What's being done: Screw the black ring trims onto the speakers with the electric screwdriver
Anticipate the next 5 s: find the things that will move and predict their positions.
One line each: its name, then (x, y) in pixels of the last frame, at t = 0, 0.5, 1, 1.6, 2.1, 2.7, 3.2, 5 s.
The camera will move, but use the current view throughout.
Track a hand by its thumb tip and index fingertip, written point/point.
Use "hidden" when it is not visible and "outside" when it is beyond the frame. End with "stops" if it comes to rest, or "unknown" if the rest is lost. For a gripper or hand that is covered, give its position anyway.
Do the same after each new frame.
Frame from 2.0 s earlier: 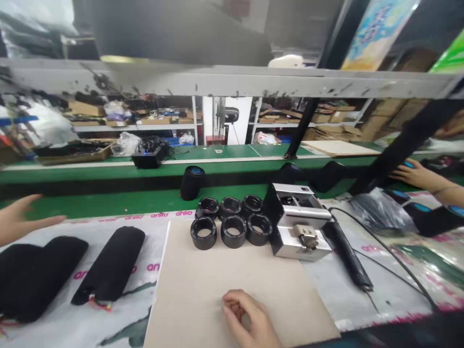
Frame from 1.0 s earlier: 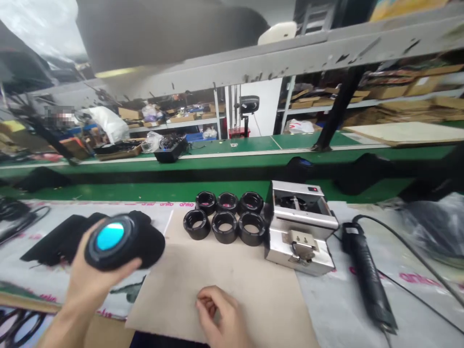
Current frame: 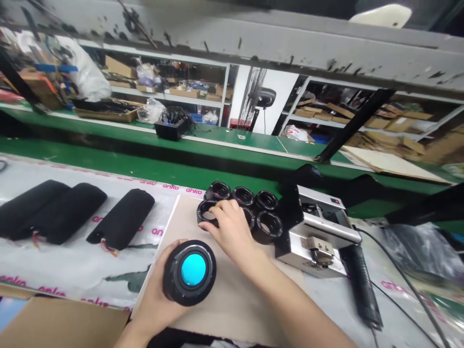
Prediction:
black cylindrical speaker with blue end: (190, 273) (188, 265) (235, 291) (222, 288) (233, 287) (235, 288) (240, 292) (252, 313)
black ring trim: (207, 211) (246, 266) (273, 277) (263, 271) (294, 287) (239, 296) (242, 294) (235, 302)
black corded electric screwdriver: (361, 285) (361, 285) (361, 285) (361, 285) (361, 285) (361, 285) (361, 285) outside
left hand: (198, 284)/(179, 242) (194, 291)/(178, 241) (232, 345)/(225, 251) (238, 321)/(216, 247) (249, 334)/(237, 251) (253, 338)/(221, 231) (262, 338)/(223, 243) (246, 302)/(233, 252)
right hand: (204, 221)/(208, 218) (256, 281)/(250, 274) (218, 321)/(245, 263) (253, 284)/(274, 259) (281, 302)/(299, 263) (236, 346)/(247, 252) (236, 328)/(254, 265) outside

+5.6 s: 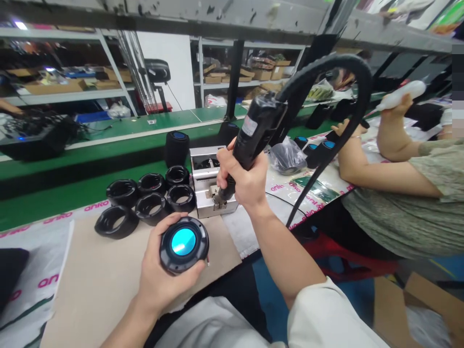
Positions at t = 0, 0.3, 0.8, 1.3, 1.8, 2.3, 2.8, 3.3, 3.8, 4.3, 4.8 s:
black corded electric screwdriver: (248, 145) (227, 150) (229, 146) (222, 165) (223, 155) (260, 117) hidden hidden (222, 153) (218, 157) (255, 136)
right hand: (219, 149)/(232, 151) (212, 149)/(221, 154) (215, 146)/(228, 152) (210, 159)/(222, 164) (205, 155)/(220, 159) unknown

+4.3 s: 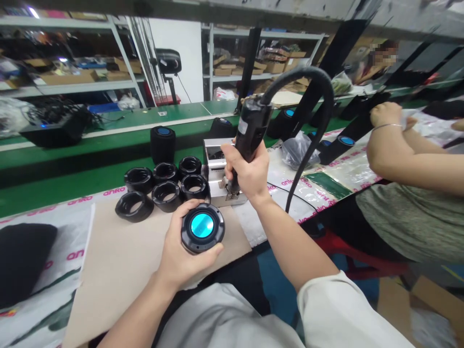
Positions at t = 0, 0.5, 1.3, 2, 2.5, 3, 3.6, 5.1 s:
black cylindrical speaker with blue end: (202, 229) (204, 225) (202, 228) (200, 229) (202, 228) (202, 228) (203, 229) (61, 171)
black corded electric screwdriver: (247, 140) (311, 108) hidden hidden (251, 138) hidden hidden (271, 213)
left hand: (218, 239)/(199, 203) (219, 238)/(199, 201) (225, 236)/(205, 206) (219, 239)/(198, 205) (218, 240)/(197, 204) (220, 242)/(195, 201) (222, 242)/(191, 192) (75, 153)/(65, 152)

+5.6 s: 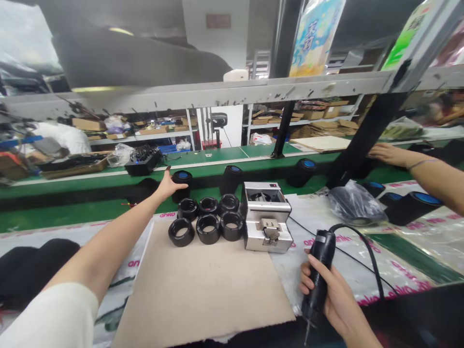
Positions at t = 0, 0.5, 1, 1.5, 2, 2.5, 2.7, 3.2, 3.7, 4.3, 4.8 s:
black cylindrical speaker with blue end: (181, 185) (134, 224) (185, 271) (187, 274) (195, 286) (207, 300) (206, 295) (211, 275) (213, 278) stops
black ring trim: (208, 225) (208, 225) (203, 227) (199, 231) (209, 237) (215, 250) (215, 248) (198, 274) (202, 278) stops
black corded electric screwdriver: (318, 276) (309, 258) (201, 217) (231, 226) (238, 247) (249, 252) (249, 251) (230, 287) (230, 275) (231, 264) (230, 263)
left hand: (184, 178)/(178, 170) (144, 218)/(124, 193) (205, 293)/(180, 248) (197, 301)/(181, 244) (191, 315)/(169, 258) (221, 324)/(174, 259) (219, 319)/(177, 256) (226, 308)/(193, 244) (226, 320)/(190, 238) (224, 316)/(192, 239) (227, 334)/(197, 240)
right hand: (305, 255)/(306, 253) (283, 249)/(291, 238) (203, 230)/(209, 221) (207, 239)/(219, 223) (210, 251)/(228, 238) (216, 264)/(237, 249) (218, 260)/(238, 245) (229, 299)/(208, 270) unknown

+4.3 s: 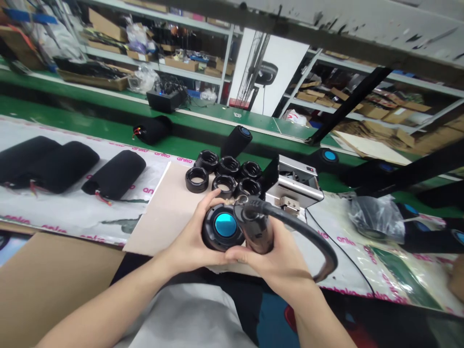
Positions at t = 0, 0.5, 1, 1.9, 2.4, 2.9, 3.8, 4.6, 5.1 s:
black cylindrical speaker with blue end: (223, 228) (222, 230) (225, 228) (251, 229) stops
black ring trim: (225, 226) (223, 227) (227, 227) (256, 229) stops
black corded electric screwdriver: (255, 224) (253, 224) outside (386, 185) hidden hidden (364, 179) hidden (448, 150)
left hand: (237, 261)/(219, 189) (237, 274)/(222, 192) (238, 244)/(229, 203) (262, 248)/(257, 205) (261, 248)/(259, 206) (261, 247)/(257, 205) (260, 248)/(252, 205) (262, 248)/(258, 206) (262, 249)/(256, 205)
right hand: (226, 251)/(237, 213) (227, 248)/(237, 218) (458, 207)/(428, 211) (374, 166)/(355, 181) unknown

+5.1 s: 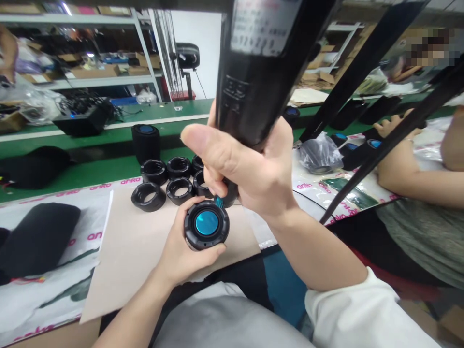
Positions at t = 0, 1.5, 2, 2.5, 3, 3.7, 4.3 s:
black corded electric screwdriver: (254, 87) hidden hidden (262, 123) (272, 134) hidden (161, 60)

